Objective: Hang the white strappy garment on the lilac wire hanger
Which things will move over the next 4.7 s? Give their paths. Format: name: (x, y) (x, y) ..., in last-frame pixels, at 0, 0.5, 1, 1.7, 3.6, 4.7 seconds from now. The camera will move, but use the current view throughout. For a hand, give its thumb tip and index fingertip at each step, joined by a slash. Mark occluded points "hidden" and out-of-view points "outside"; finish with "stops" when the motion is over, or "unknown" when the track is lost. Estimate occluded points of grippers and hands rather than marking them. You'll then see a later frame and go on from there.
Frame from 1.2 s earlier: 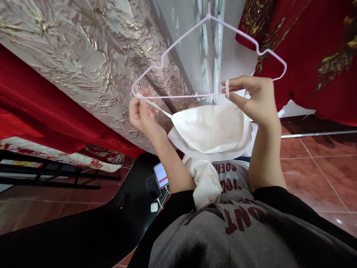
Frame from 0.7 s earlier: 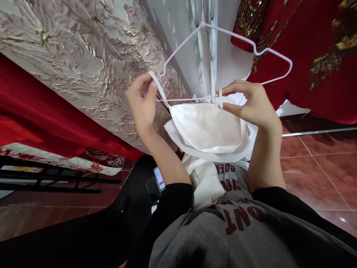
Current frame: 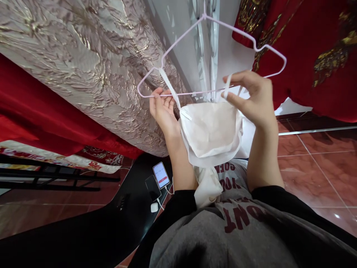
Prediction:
left hand: (161, 75)/(168, 83) (150, 89)/(158, 96) (152, 90)/(159, 97) (161, 93)/(175, 100) (162, 89)/(163, 92) (156, 64)/(163, 77)
right hand: (223, 92)/(227, 85) (264, 56)/(271, 55) (254, 74)/(251, 73) (216, 97)/(214, 95) (307, 74)/(314, 50) (233, 89)/(226, 93)

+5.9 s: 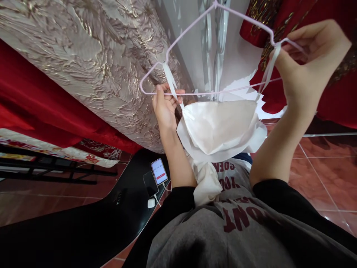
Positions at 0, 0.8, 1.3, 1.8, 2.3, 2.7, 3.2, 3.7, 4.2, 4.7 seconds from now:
left hand: (155, 84)/(170, 89) (141, 75)/(162, 75) (155, 82)/(168, 87) (149, 86)/(165, 91) (150, 80)/(169, 91) (156, 84)/(168, 86) (158, 82)/(168, 86) (143, 91)/(144, 85) (169, 74)/(171, 64) (146, 87)/(155, 86)
right hand: (277, 53)/(282, 41) (225, 98)/(220, 93) (236, 83)/(235, 79) (267, 84)/(262, 81) (266, 59)/(259, 47) (291, 63)/(314, 25) (328, 57)/outside (232, 90)/(235, 92) (230, 94)/(236, 96) (231, 90)/(233, 89)

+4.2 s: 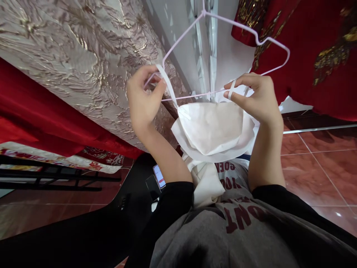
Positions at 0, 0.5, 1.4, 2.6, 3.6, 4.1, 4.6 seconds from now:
lilac wire hanger: (210, 60) (211, 60) (212, 60) (209, 60) (201, 61) stops
left hand: (163, 80)/(163, 70) (142, 93)/(150, 92) (142, 88)/(151, 97) (177, 95)/(180, 98) (157, 90)/(166, 93) (157, 88)/(165, 97) (161, 88)/(169, 96)
right hand: (223, 94)/(230, 96) (224, 91)/(226, 89) (261, 44)/(257, 36) (231, 86)/(228, 90) (254, 72)/(267, 54) (253, 50)/(248, 36) (256, 62)/(247, 51)

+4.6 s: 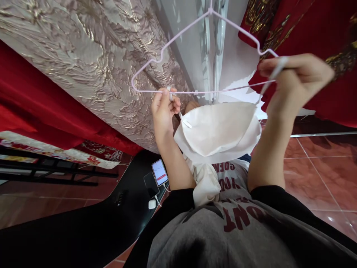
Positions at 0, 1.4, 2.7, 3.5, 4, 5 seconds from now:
lilac wire hanger: (210, 60) (219, 60) (215, 60) (213, 61) (210, 59) (208, 60)
left hand: (166, 85)/(173, 93) (158, 53)/(167, 62) (156, 83)/(164, 92) (116, 67)/(142, 59) (152, 82)/(162, 90) (157, 83)/(160, 91)
right hand: (262, 64)/(253, 53) (235, 82)/(232, 76) (261, 61)/(267, 53) (222, 96)/(220, 95) (262, 70)/(263, 59) (253, 76)/(252, 81)

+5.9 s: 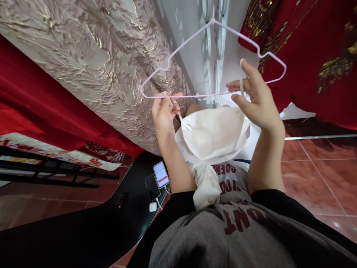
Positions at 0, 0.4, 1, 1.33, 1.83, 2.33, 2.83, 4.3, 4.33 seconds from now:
lilac wire hanger: (214, 65) (222, 63) (225, 64) (217, 66) (220, 64) (220, 63) (220, 63) (212, 65) (213, 65)
white strappy garment: (212, 141) (212, 138) (217, 139) (217, 140) (219, 138) (219, 138) (217, 139) (214, 141) (214, 141)
left hand: (168, 91)/(170, 95) (148, 93)/(146, 91) unknown
right hand: (228, 99)/(235, 62) (237, 88)/(246, 57) (236, 87)/(241, 67) (269, 81)/(259, 64) (282, 65)/(278, 60) (278, 58)/(275, 56) (244, 80)/(238, 71) unknown

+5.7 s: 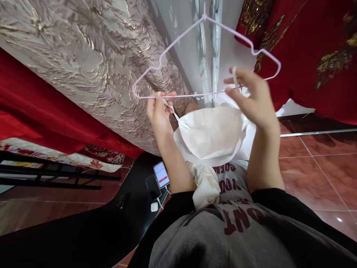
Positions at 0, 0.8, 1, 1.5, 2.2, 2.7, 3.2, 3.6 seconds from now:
white strappy garment: (210, 141) (210, 138) (212, 138) (212, 139) (218, 138) (213, 138) stops
left hand: (157, 93)/(163, 96) (159, 77)/(159, 67) (156, 58)/(163, 71) (167, 75)/(167, 81) (153, 88)/(166, 90) (158, 92)/(166, 93) (157, 88)/(168, 93) (152, 94)/(154, 88)
right hand: (228, 88)/(227, 72) (230, 88)/(231, 78) (228, 89)/(229, 80) (227, 88)/(222, 85) (271, 69)/(274, 60) (259, 74)/(255, 56) (210, 106)/(206, 101) (212, 102)/(206, 98)

